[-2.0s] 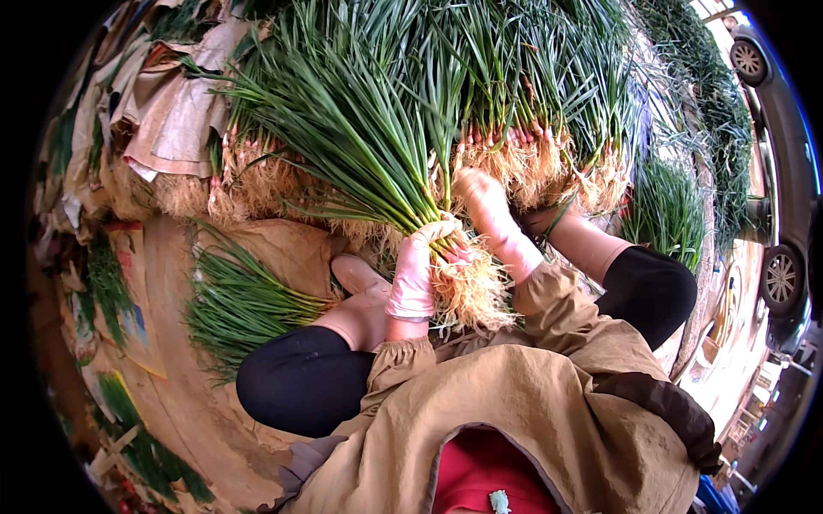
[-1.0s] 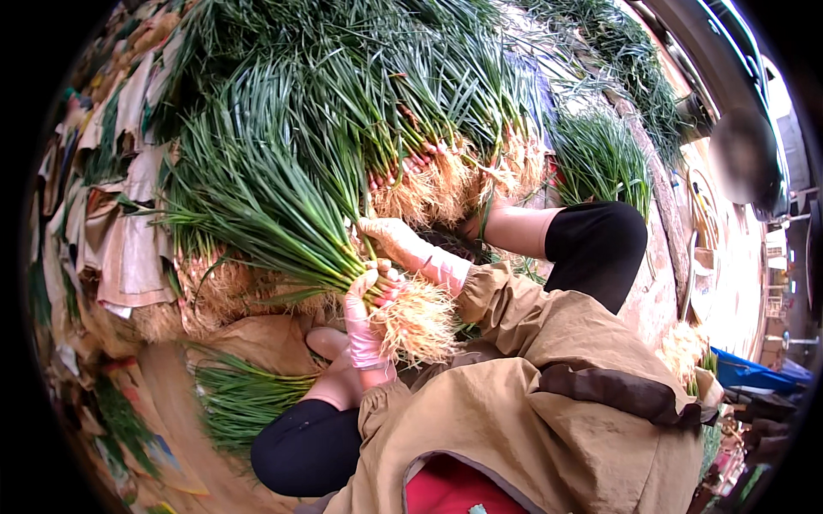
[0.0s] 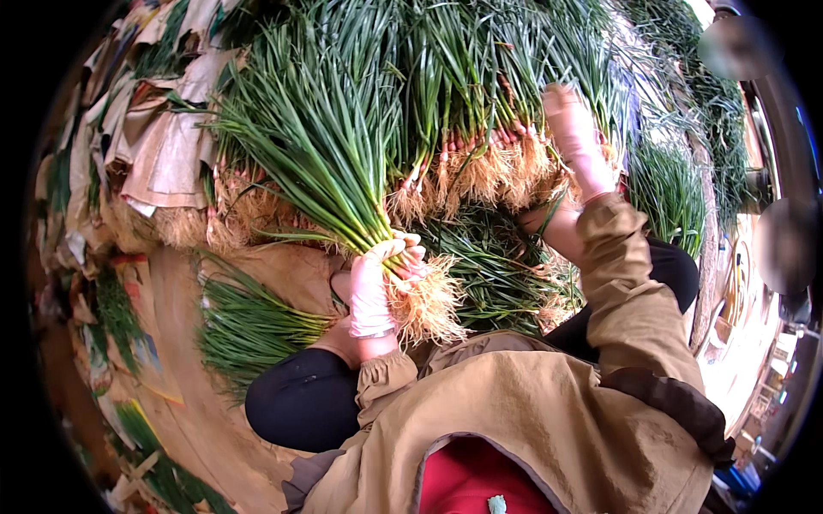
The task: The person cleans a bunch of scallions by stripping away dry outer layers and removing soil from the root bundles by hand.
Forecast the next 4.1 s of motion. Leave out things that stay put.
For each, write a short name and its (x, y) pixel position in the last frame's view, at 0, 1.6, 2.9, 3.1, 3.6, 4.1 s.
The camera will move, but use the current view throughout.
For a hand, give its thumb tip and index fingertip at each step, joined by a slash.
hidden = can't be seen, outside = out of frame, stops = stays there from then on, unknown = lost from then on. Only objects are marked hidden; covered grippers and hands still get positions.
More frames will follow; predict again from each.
bunch of scallions: (345, 203) (352, 210) (387, 193) (376, 182) (348, 202) (374, 199)
left hand: (394, 244)/(407, 237) (378, 246)/(402, 210) (445, 238)/(454, 235) (437, 234)/(442, 226) (406, 232)/(413, 229) (435, 234)/(442, 231)
right hand: (544, 99)/(547, 91) (448, 224)/(449, 229) (447, 174)/(432, 184) (559, 131)/(547, 128) (464, 163)/(478, 165) (426, 201)/(427, 211)

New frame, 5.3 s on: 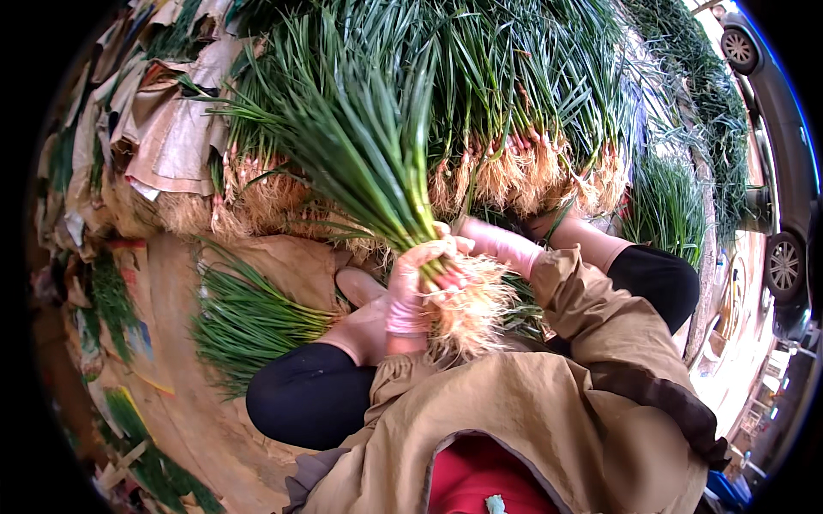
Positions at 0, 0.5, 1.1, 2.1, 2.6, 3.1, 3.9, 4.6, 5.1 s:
bunch of scallions: (388, 199) (364, 198) (375, 201) (398, 192) (353, 194) (372, 201) (391, 207) (393, 198) (366, 198)
left hand: (436, 244)/(441, 232) (420, 234)/(432, 226) (432, 234)/(445, 226) (451, 248)/(459, 251) (414, 235)/(427, 219) (430, 232)/(436, 231) (436, 243)/(448, 237) (447, 246)/(454, 244) (404, 251)/(419, 212)
right hand: (464, 237)/(467, 239) (440, 167)/(452, 181) (475, 231)/(472, 235) (447, 200)/(447, 201) (489, 244)/(489, 238) (430, 207)/(442, 208) (501, 208)/(500, 204) (444, 202)/(454, 207) (450, 219)/(460, 217)

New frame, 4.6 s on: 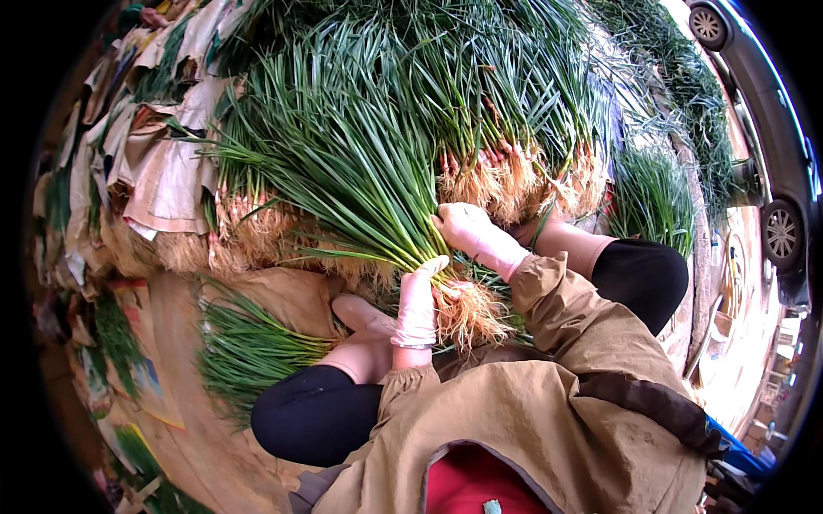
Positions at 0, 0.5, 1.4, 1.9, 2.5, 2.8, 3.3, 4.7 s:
bunch of scallions: (383, 218) (355, 219) (367, 221) (378, 209) (371, 219) (374, 223) (386, 206) (372, 227)
left hand: (439, 260)/(446, 258) (394, 266)/(406, 229) (415, 252)/(422, 246) (416, 260)/(432, 239) (424, 247)/(438, 247) (431, 251)/(445, 249) (439, 250)/(454, 253) (432, 268)/(443, 241)
right hand: (433, 218)/(443, 222) (441, 235)/(451, 232) (457, 213)/(445, 218) (458, 134)/(470, 138) (434, 201)/(424, 212) (466, 220)/(460, 220) (473, 196)/(475, 194) (462, 251)/(460, 255)

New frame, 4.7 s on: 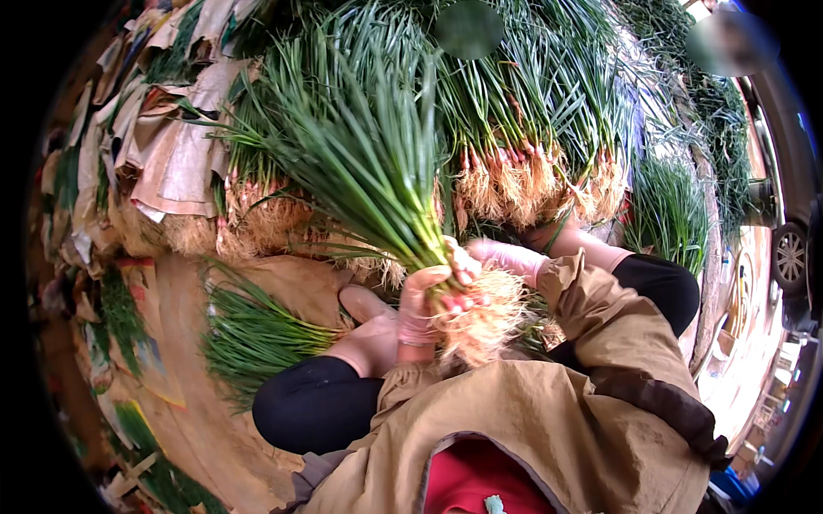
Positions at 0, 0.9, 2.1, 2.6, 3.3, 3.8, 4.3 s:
bunch of scallions: (399, 216) (406, 208) (410, 210) (389, 209) (411, 206) (417, 207) (395, 220)
left hand: (458, 265)/(471, 238) (461, 245)/(472, 241) (453, 255)/(467, 240) (444, 239)/(458, 228) (447, 247)/(468, 239) (456, 250)/(468, 237) (428, 267)/(450, 233)
right hand: (486, 246)/(483, 250) (473, 192)/(470, 201) (492, 234)/(503, 224) (497, 182)/(497, 190) (470, 215)/(459, 204) (461, 195)/(451, 203) (497, 221)/(505, 215)

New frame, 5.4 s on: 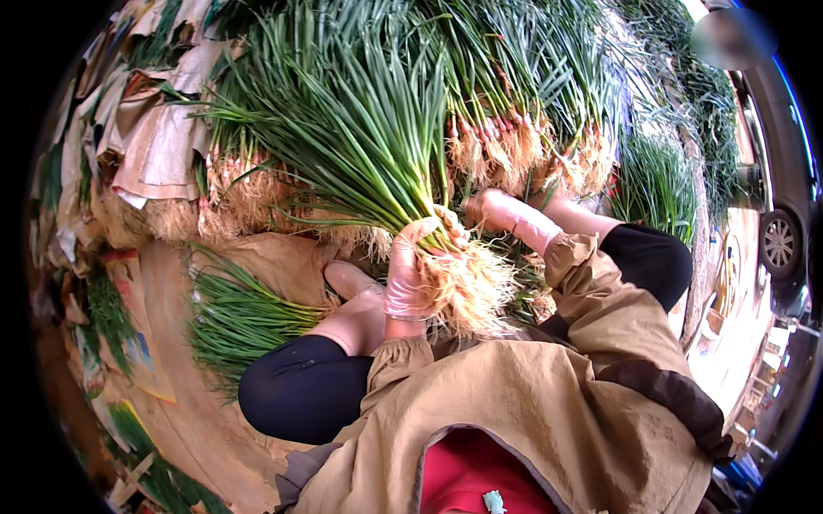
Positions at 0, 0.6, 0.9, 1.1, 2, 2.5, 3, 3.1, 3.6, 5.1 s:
bunch of scallions: (388, 184) (371, 184) (349, 190) (384, 170) (376, 193) (387, 193) (335, 200) (357, 183) (372, 192) (371, 193)
left hand: (428, 223)/(439, 216) (419, 222)/(428, 210) (408, 220)/(413, 212) (418, 220)/(425, 210) (426, 226)/(439, 217) (432, 230)/(443, 233) (378, 247)/(391, 216) (397, 230)/(409, 207) (425, 221)/(433, 212) (426, 219)/(437, 200)
right hand: (458, 197)/(457, 201) (670, 178)/(673, 180) (486, 107)/(495, 109) (474, 110)/(485, 119) (437, 184)/(445, 197) (421, 185)/(430, 187) (443, 214)/(454, 218) (446, 134)/(457, 136) (420, 183)/(425, 195) (456, 155)/(467, 158)

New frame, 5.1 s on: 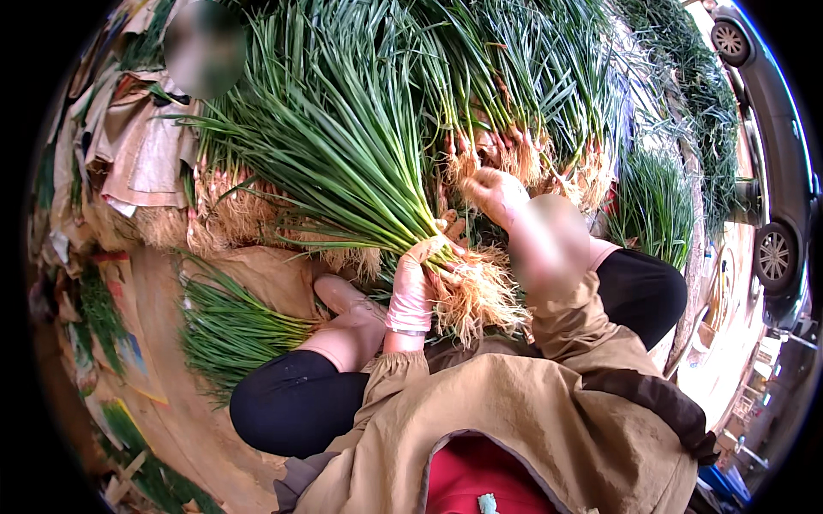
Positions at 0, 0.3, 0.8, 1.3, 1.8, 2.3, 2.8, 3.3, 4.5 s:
bunch of scallions: (379, 206) (378, 204) (391, 209) (362, 215) (387, 203) (401, 207) (415, 181) (467, 168) (296, 382)
left hand: (434, 239)/(446, 219) (437, 236)/(452, 219) (437, 248)/(460, 243) (385, 271)/(414, 217) (434, 241)/(447, 233) (442, 248)/(461, 233) (409, 204)/(465, 181) (506, 119)/(557, 100) (329, 385)/(333, 378)
right hand: (469, 171)/(480, 175) (472, 150)/(480, 156) (438, 196)/(442, 204) (476, 185)/(482, 185) (448, 214)/(452, 215) (465, 180)/(468, 181) (630, 276)/(632, 215) (569, 231)/(535, 204) (487, 271)/(484, 251)

